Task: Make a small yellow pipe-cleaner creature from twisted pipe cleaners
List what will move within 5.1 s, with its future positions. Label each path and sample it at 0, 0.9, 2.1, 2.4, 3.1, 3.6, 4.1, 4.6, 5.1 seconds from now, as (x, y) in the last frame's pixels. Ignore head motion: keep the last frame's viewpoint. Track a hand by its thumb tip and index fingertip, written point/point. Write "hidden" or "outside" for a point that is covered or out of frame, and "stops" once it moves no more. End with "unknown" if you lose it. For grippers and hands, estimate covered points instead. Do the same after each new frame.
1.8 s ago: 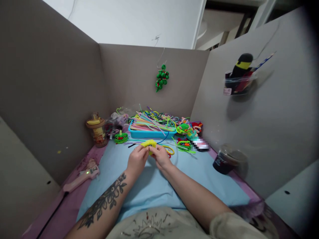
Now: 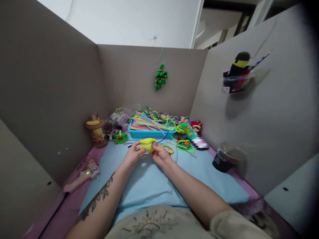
left hand: (147, 148)/(143, 144) (143, 148)/(140, 144) (126, 146)/(127, 145) (127, 149)/(129, 148) (126, 152)/(130, 151) (126, 153)/(130, 150) (127, 153)/(131, 149) (126, 154)/(128, 151) (144, 159)/(144, 159)
right hand: (152, 145)/(152, 142) (150, 150)/(153, 142) (152, 149)/(153, 141) (152, 150)/(149, 145) (151, 151)/(145, 148) (153, 148)/(148, 144) (155, 148)/(149, 145) (165, 142)/(163, 137) (166, 140)/(163, 134)

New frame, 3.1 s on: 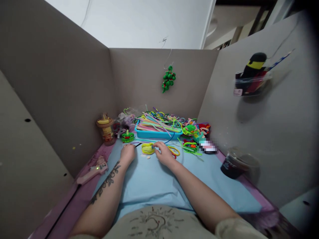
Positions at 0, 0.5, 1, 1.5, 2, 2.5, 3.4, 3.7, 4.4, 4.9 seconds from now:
dark blue pipe cleaner: (171, 138) (171, 138) (171, 138) (171, 138) (172, 137) (171, 134) (168, 135) (167, 135) stops
left hand: (132, 151)/(136, 149) (132, 151)/(136, 148) (134, 151)/(137, 148) (133, 152)/(134, 149) (150, 158)/(150, 158) (152, 157)/(152, 156) (152, 156)/(155, 156) (152, 157)/(156, 157) (153, 158)/(156, 158) (151, 150)/(152, 151)
right hand: (156, 151)/(151, 147) (159, 148)/(154, 144) (161, 148)/(155, 145) (171, 142)/(169, 138) (172, 141)/(169, 135) (171, 139)/(167, 134) (169, 139)/(165, 135) (168, 139)/(164, 136) (169, 139)/(165, 135) (165, 140)/(161, 136)

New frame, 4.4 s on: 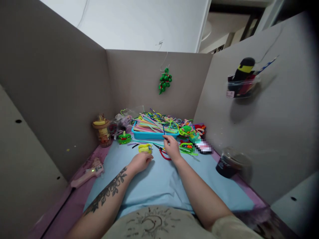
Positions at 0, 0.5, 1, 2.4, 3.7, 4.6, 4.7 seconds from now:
dark blue pipe cleaner: (164, 135) (162, 136) (160, 139) (154, 147) stops
left hand: (151, 159)/(154, 159) (148, 150)/(149, 152) (156, 154)/(154, 156) (151, 150)/(151, 149) (148, 152)/(149, 146) (151, 149)/(149, 157) (151, 150)/(149, 157)
right hand: (166, 140)/(162, 136) (163, 141)/(158, 137) (160, 141)/(158, 138) (154, 149)/(150, 148) (152, 151)/(149, 153) stops

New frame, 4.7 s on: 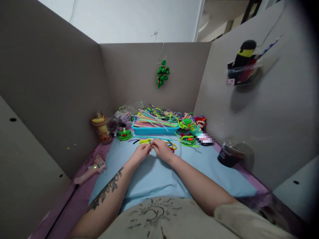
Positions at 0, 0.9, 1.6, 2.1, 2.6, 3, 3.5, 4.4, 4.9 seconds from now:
dark blue pipe cleaner: (154, 142) (153, 143) (151, 143) (153, 148) (153, 143) (152, 144) (156, 149) (155, 150) (152, 143)
left hand: (151, 144)/(150, 152) (151, 148)/(152, 148) (149, 144)/(150, 146) (151, 143)/(152, 145) (151, 146)/(153, 145) (152, 147)/(152, 147) (151, 143)/(151, 145) (152, 146)/(151, 148) (149, 145)/(150, 143)

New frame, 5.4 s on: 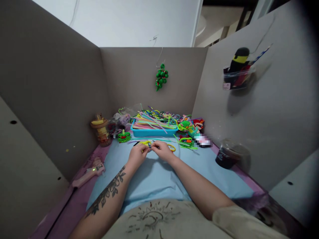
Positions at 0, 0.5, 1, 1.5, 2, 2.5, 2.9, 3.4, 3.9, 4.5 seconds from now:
dark blue pipe cleaner: (150, 145) (150, 146) (149, 146) (152, 153) stops

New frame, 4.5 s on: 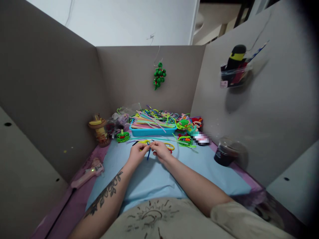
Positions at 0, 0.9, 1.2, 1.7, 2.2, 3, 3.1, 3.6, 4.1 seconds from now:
dark blue pipe cleaner: (149, 153) (149, 153) (150, 153) (149, 146) (149, 145) (149, 153) (150, 153) (151, 155) (151, 155)

